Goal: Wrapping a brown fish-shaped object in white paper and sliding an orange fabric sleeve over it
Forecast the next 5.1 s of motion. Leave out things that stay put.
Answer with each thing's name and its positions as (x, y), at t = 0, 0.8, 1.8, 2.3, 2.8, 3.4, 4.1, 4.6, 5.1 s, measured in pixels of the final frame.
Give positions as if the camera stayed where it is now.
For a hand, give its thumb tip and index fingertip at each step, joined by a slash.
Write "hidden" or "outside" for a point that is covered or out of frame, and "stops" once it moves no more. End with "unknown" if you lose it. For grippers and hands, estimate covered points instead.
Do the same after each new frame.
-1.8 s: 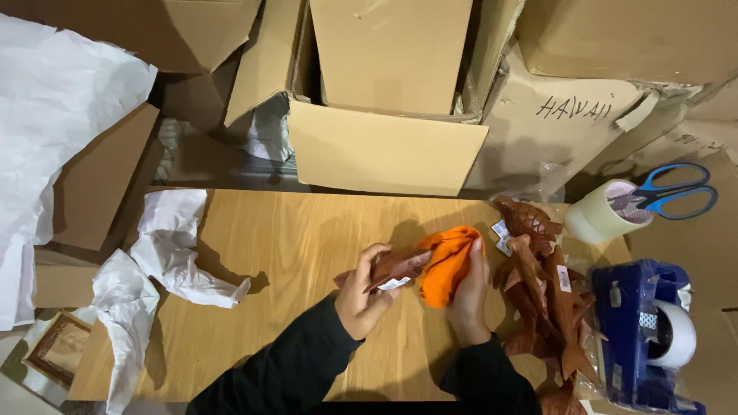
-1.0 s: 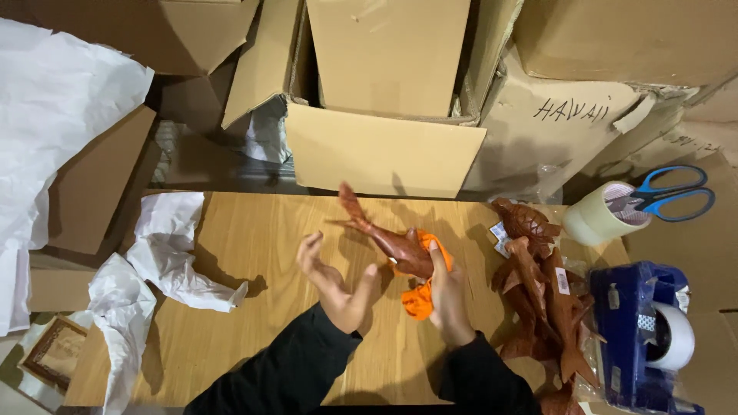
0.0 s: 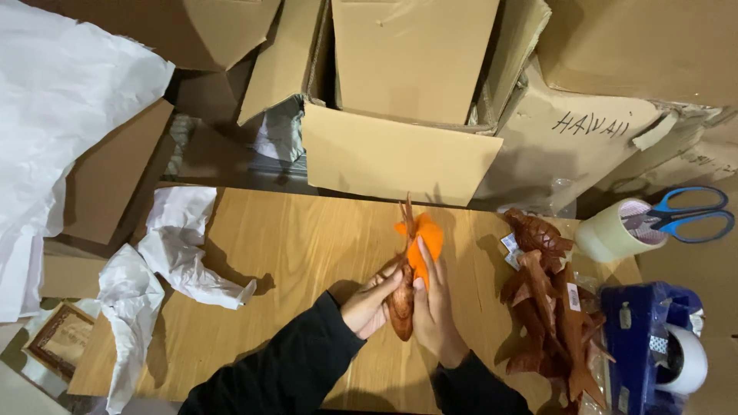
brown carved wooden fish: (404, 280) (372, 261) (400, 290) (397, 290) (384, 261) (405, 273) (413, 286) (419, 279) (419, 271)
orange cloth: (424, 248) (392, 272) (378, 291) (391, 256) (375, 306) (452, 281) (447, 251) (413, 254) (431, 277)
left hand: (400, 273)/(415, 255) (363, 238)/(392, 231) (386, 274)/(405, 278) (380, 257)/(417, 252) (360, 245)/(407, 256) (408, 271)/(414, 262) (423, 293)/(425, 283) (417, 288)/(423, 285) (410, 283)/(417, 280)
right hand: (419, 280)/(419, 242) (358, 317)/(382, 268) (388, 298)/(385, 292) (430, 278)/(433, 260) (362, 322)/(364, 291) (397, 294)/(400, 279) (460, 267)/(454, 250) (434, 257)/(432, 258) (447, 258)/(445, 260)

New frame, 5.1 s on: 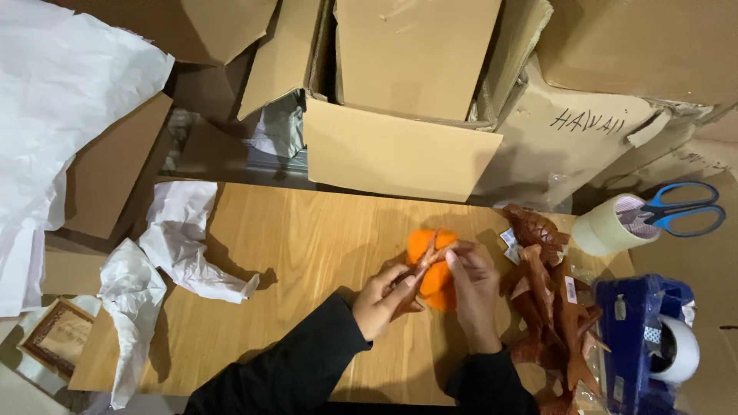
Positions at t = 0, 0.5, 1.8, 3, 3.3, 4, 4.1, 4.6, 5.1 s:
brown carved wooden fish: (422, 266) (407, 281) (425, 271) (428, 270) (421, 271) (414, 266) (415, 266) (421, 270) (426, 273)
orange cloth: (434, 272) (423, 288) (427, 277) (439, 268) (424, 266) (427, 268) (428, 268) (435, 272) (470, 273)
left hand: (413, 278)/(419, 275) (401, 266)/(413, 291) (415, 283)/(426, 281) (420, 289)/(430, 271) (416, 284)/(424, 279) (412, 279)/(419, 273) (414, 281)/(419, 276) (419, 287)/(423, 276) (421, 290)/(422, 279)
right hand: (449, 254)/(447, 255) (420, 273)/(422, 248) (435, 265)/(440, 250) (445, 256)/(445, 257) (427, 259)/(444, 277) (428, 266)/(438, 261) (433, 263)/(441, 270) (444, 262)/(443, 258) (501, 257)/(498, 251)

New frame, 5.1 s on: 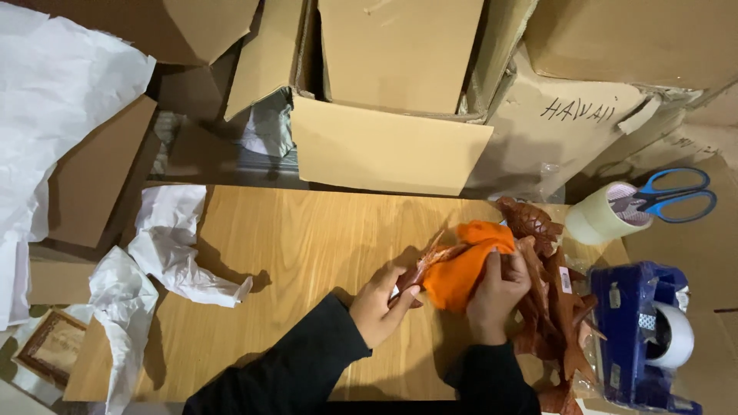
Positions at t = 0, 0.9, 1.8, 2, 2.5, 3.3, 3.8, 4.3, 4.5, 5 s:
brown carved wooden fish: (419, 270) (430, 274) (425, 304) (407, 273) (416, 271) (411, 278) (384, 268) (398, 283) (389, 265) (369, 253)
orange cloth: (464, 267) (466, 266) (439, 255) (425, 258) (427, 257) (414, 260) (395, 243) (414, 275) (399, 269) (389, 262)
left hand: (414, 288)/(415, 276) (417, 289)/(420, 282) (419, 292)/(428, 308) (403, 259)/(410, 263) (416, 290)/(417, 271) (399, 274)/(419, 268) (373, 250)/(404, 249) (387, 261)/(417, 263) (377, 258)/(409, 260) (366, 249)/(400, 245)
right hand: (493, 250)/(490, 244) (506, 249)/(496, 241) (473, 247)/(451, 238) (442, 247)/(431, 236) (430, 255)/(430, 252) (423, 262)/(436, 287) (388, 285)/(380, 266) (395, 303)/(409, 312) (382, 313)/(382, 296) (366, 305)/(358, 289)

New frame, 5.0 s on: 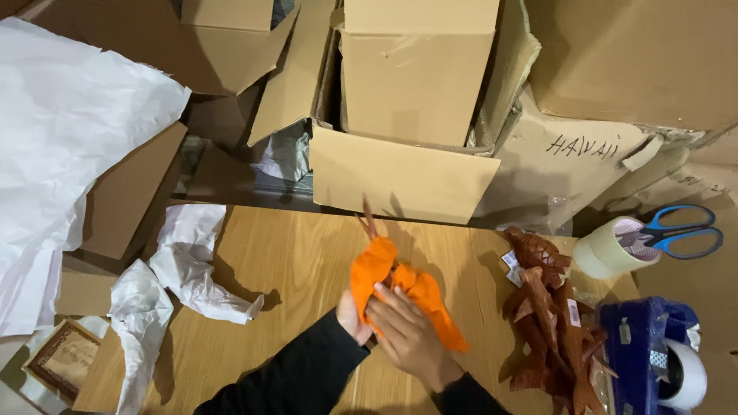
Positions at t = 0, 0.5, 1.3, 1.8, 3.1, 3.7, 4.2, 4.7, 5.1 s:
brown carved wooden fish: (378, 274) (386, 275) (386, 282) (401, 291) (400, 290) (395, 302) (409, 296) (376, 302) (388, 312)
orange cloth: (398, 284) (405, 283) (404, 279) (413, 288) (424, 284) (417, 283) (405, 317) (420, 323) (408, 304)
left hand: (376, 270)/(408, 269) (374, 275)/(406, 263) (369, 278)/(399, 263) (398, 305)/(418, 288) (389, 277)/(405, 261) (396, 289)/(410, 280) (398, 286)/(417, 289) (357, 273)/(374, 271) (365, 279)/(378, 289)
right hand: (374, 325)/(366, 309) (376, 332)/(390, 300) (371, 363)/(384, 303) (376, 371)/(391, 300) (386, 327)/(404, 278) (391, 323)/(392, 301) (470, 306)/(444, 326) (385, 308)/(371, 293) (407, 291)/(411, 317)

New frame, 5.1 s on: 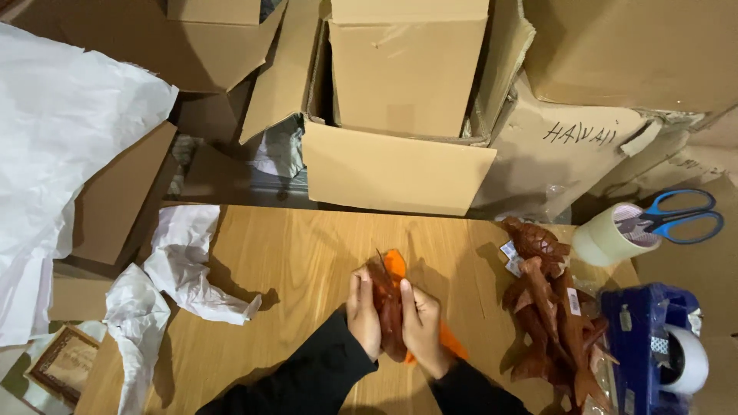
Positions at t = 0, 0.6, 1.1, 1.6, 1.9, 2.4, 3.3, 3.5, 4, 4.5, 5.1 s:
brown carved wooden fish: (387, 309) (401, 265) (405, 285) (405, 286) (364, 258) (391, 271) (430, 295) (419, 311) (429, 314) (451, 310) (450, 309)
orange cloth: (407, 300) (414, 305) (434, 274) (429, 278) (379, 284) (403, 287) (418, 294) (428, 297) (445, 302) (470, 295) (469, 293)
left hand: (362, 276)/(377, 285) (401, 291)/(405, 256) (398, 289)/(415, 278) (398, 285)/(415, 276) (360, 255)/(388, 260) (396, 293)/(398, 282) (423, 309)/(417, 301) (426, 314)/(420, 299) (428, 320)/(431, 295) (428, 323)/(431, 292) (421, 323)/(431, 293)
right hand: (406, 287)/(410, 313) (426, 314)/(422, 289) (392, 334)/(410, 275) (392, 332)/(409, 271) (344, 345)/(370, 283) (413, 298)/(405, 283) (470, 276)/(430, 259) (476, 267)/(446, 250) (509, 265)/(464, 267) (546, 279)/(534, 259) (545, 283)/(528, 261)

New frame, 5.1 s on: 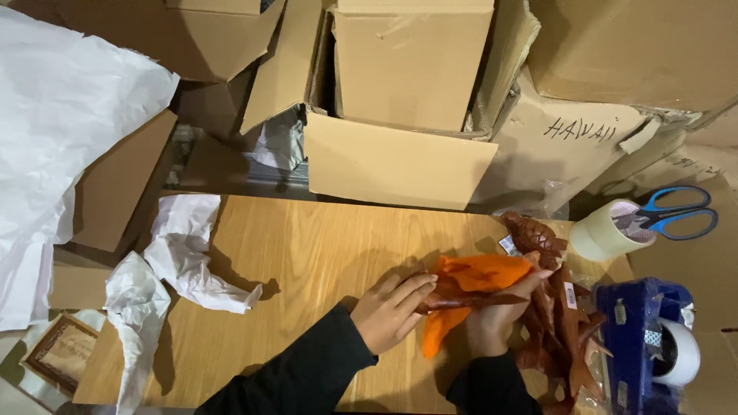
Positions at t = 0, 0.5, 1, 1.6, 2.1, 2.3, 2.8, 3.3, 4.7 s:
brown carved wooden fish: (452, 300) (425, 275) (420, 263) (410, 247) (412, 253) (427, 280) (420, 283) (419, 283) (420, 266)
orange cloth: (470, 285) (480, 258) (459, 279) (461, 284) (440, 282) (417, 287) (433, 276) (427, 289) (413, 305)
left hand: (422, 313)/(434, 284) (401, 285)/(418, 271) (392, 277)/(411, 266) (386, 266)/(396, 249) (392, 271)/(394, 256) (398, 293)/(398, 279) (397, 297)/(393, 286) (392, 294)/(393, 280) (416, 288)/(417, 271)
right hand: (547, 275)/(529, 254) (482, 268)/(478, 262) (487, 258)/(484, 254) (485, 294)/(488, 270) (441, 288)/(461, 291) (427, 286)/(419, 279) (412, 317)/(429, 256) (407, 308)/(424, 258) (428, 267)/(415, 253)

